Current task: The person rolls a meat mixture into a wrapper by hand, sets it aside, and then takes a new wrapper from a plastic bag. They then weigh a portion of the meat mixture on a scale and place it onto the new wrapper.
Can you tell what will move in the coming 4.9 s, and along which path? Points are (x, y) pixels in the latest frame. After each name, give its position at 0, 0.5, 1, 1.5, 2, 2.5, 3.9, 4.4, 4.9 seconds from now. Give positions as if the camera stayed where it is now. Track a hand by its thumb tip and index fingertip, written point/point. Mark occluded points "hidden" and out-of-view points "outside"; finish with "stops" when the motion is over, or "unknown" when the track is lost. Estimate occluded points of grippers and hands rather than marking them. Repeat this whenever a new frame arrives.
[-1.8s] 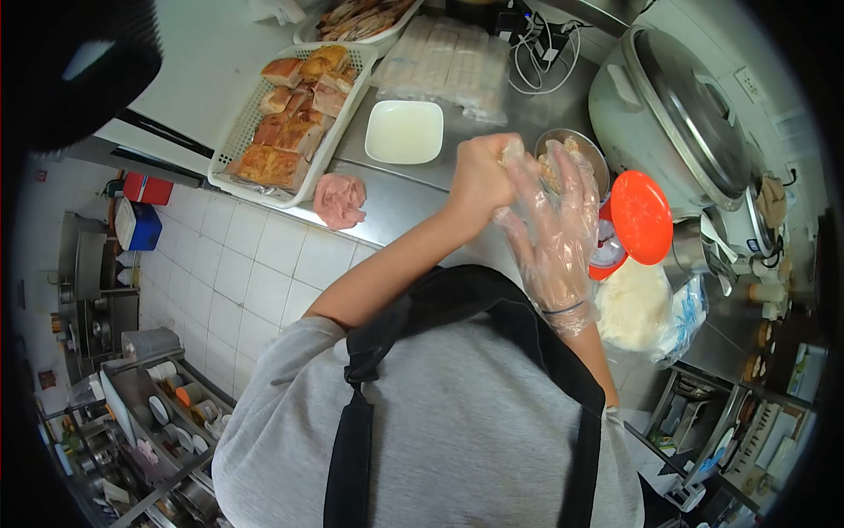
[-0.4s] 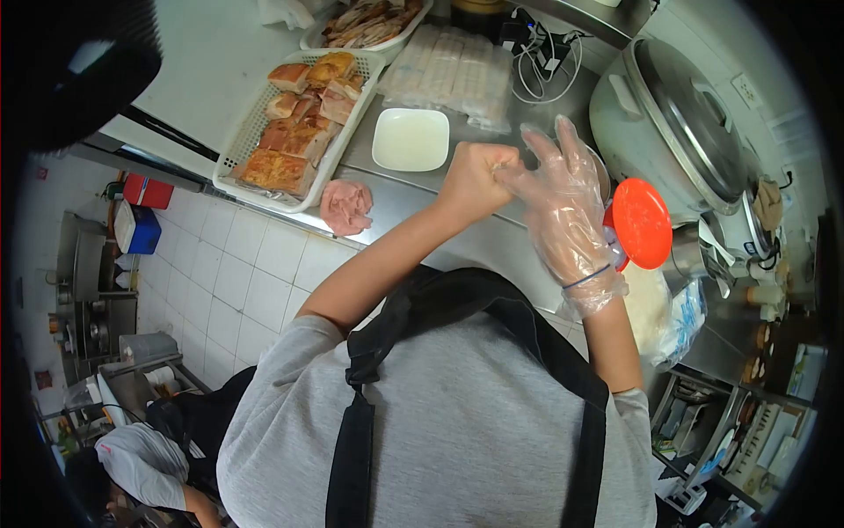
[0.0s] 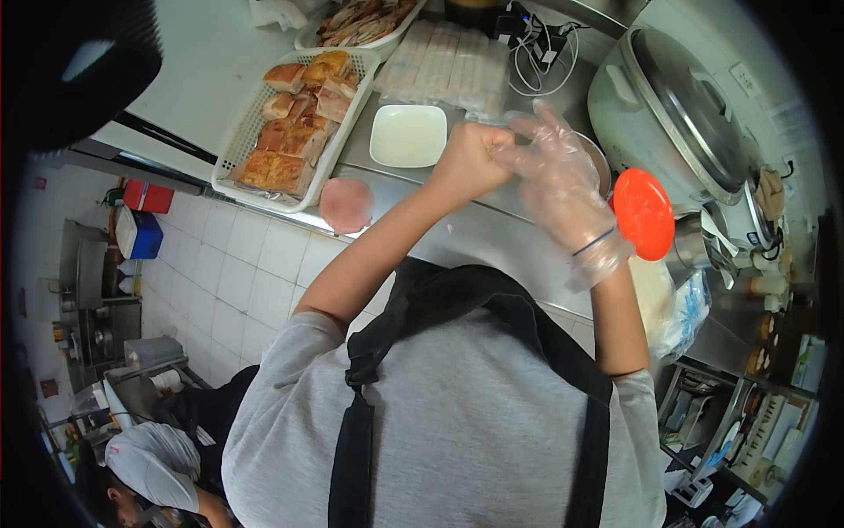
rolled spring roll: (496, 153) (465, 183) (491, 220) (523, 216) (527, 207) (527, 203) (441, 215) (400, 189) (388, 173)
left hand: (513, 158)/(490, 165) (435, 126)/(457, 138) (458, 157)/(464, 162) (534, 230)/(546, 201) (546, 220)/(547, 204) (550, 207)/(542, 201) (400, 148)/(400, 163) (361, 123)/(367, 132) (349, 203)/(352, 195)
right hand: (526, 178)/(504, 152) (461, 203)/(471, 172) (513, 256)/(516, 237) (524, 221)/(536, 208) (549, 209)/(547, 198) (540, 201)/(549, 196) (559, 181)/(547, 145) (639, 202)/(571, 141) (492, 248)/(498, 234)

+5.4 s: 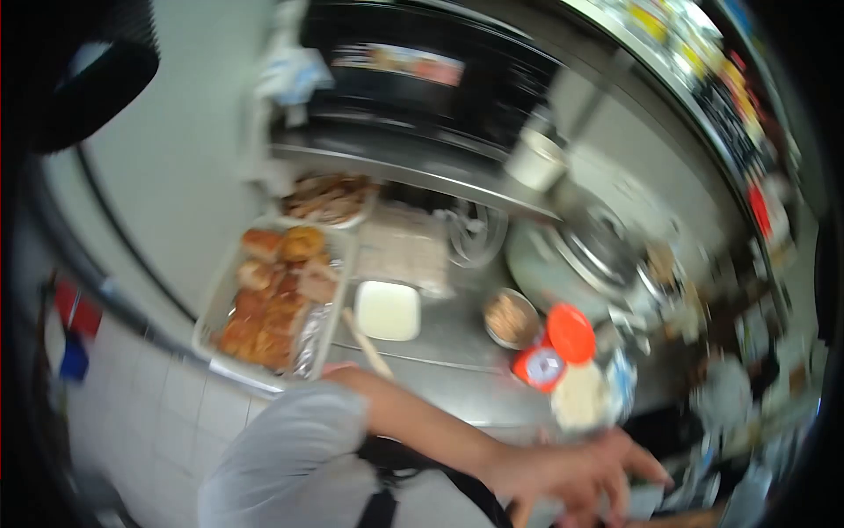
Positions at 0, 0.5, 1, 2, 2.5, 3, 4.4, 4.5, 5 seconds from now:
thin round white wrapper: hidden hidden hidden (588, 386) (588, 385) (593, 390) (596, 385) (604, 374) (642, 350)

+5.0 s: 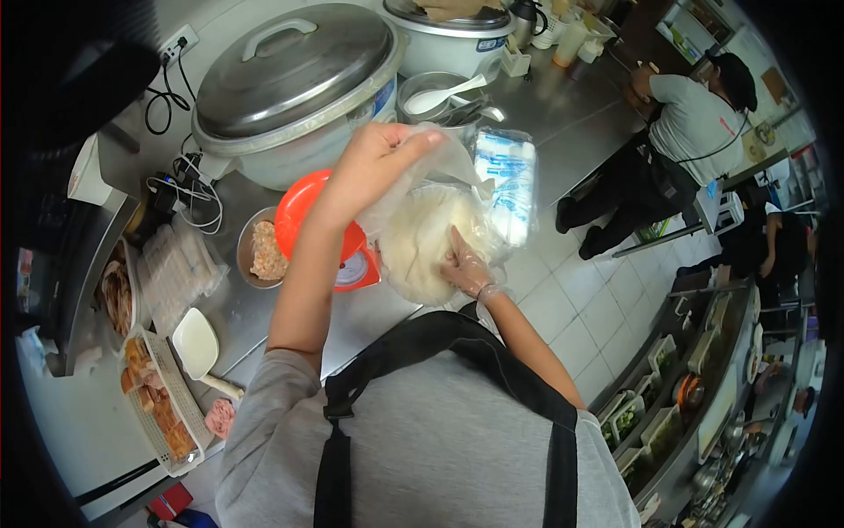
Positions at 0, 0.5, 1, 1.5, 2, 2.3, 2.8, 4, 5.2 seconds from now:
thin round white wrapper: (419, 172) (404, 230) (289, 325) (300, 330) (290, 340) (294, 335) (295, 333) stops
left hand: (432, 139)/(433, 153) (395, 186)/(399, 191) (251, 295)/(248, 293) (294, 360)/(283, 345) (319, 340)/(291, 320) (340, 329)/(315, 305) (338, 332)/(318, 308) (261, 285)/(238, 256) (268, 282)/(252, 269)
right hand: (437, 268)/(454, 227) (442, 249)/(472, 178) (342, 312)/(335, 305) (343, 333)/(349, 336) (348, 332)/(348, 323) (353, 332)/(340, 306) (325, 326)/(317, 294) (260, 272)/(263, 267) (278, 269)/(280, 251)

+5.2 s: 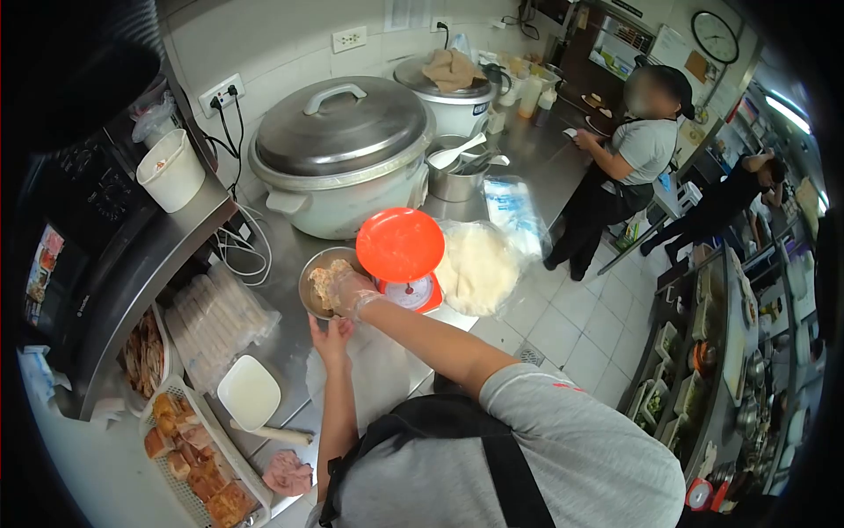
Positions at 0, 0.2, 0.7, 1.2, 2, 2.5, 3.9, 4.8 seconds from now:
portion of meat mixture: hidden hidden (335, 281) (333, 280) (327, 271) (397, 234) (395, 243) (398, 254)
left hand: (336, 317)/(311, 310) (337, 317)/(313, 312) (338, 315)/(313, 312) (337, 313)/(312, 310) (332, 303)/(325, 298) (319, 318)/(321, 317) (356, 376)/(348, 353) (344, 405)/(338, 391)
right hand: (343, 305)/(341, 290) (342, 298)/(341, 282) (339, 295)/(336, 285) (339, 304)/(339, 287) (314, 284)/(321, 267) (385, 251)/(390, 218) (390, 224)/(393, 223) (400, 244)/(396, 235)

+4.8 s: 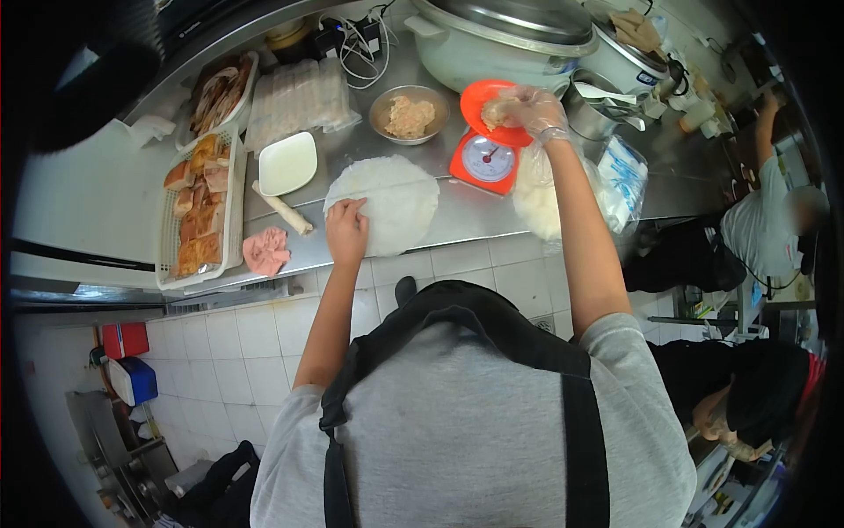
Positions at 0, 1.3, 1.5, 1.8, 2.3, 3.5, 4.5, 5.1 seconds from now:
portion of meat mixture: (496, 114) (501, 114) (501, 114) (501, 115) (499, 115) (491, 112) (476, 99) (481, 95)
right hand: (503, 104)/(505, 99) (541, 85)/(530, 85) (532, 95)/(527, 89) (525, 96)/(517, 85) (505, 97)/(508, 91) (580, 54)/(589, 47) (473, 96)/(502, 83) (476, 91)/(483, 88)

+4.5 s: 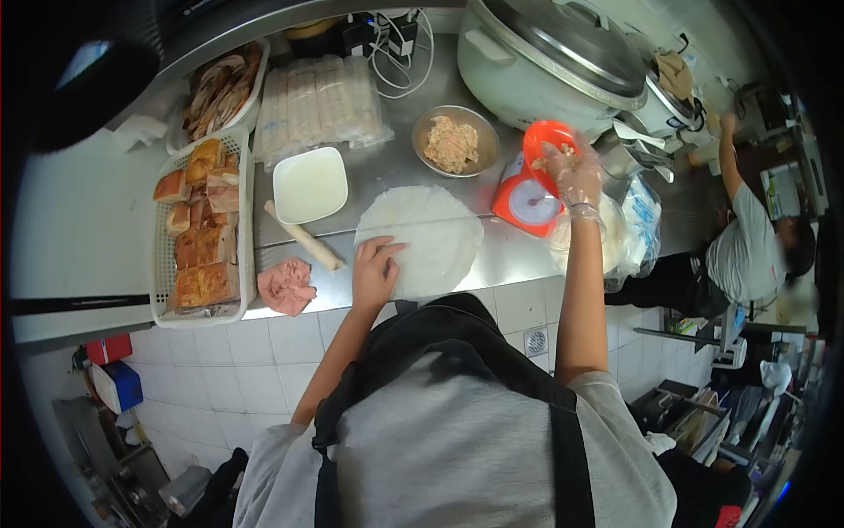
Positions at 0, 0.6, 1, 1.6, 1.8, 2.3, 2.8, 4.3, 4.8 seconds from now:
portion of meat mixture: (554, 157) (562, 155) (548, 138) (536, 172) (449, 204) (406, 238) (406, 240) (400, 239) (398, 239)
left hand: (390, 263)/(400, 247) (391, 256)/(399, 238) (410, 246)/(421, 225) (421, 250)/(415, 217) (402, 242)/(398, 212) (390, 252)/(387, 229) (397, 251)/(395, 228) (389, 250)/(389, 226) (386, 249)/(385, 232)
right hand: (543, 146)/(568, 132) (548, 142)/(551, 136) (540, 137)/(551, 121) (538, 176)/(523, 141) (431, 212)/(432, 183) (400, 253)/(396, 214) (393, 254)/(402, 211) (409, 255)/(408, 228) (393, 243)/(399, 222)

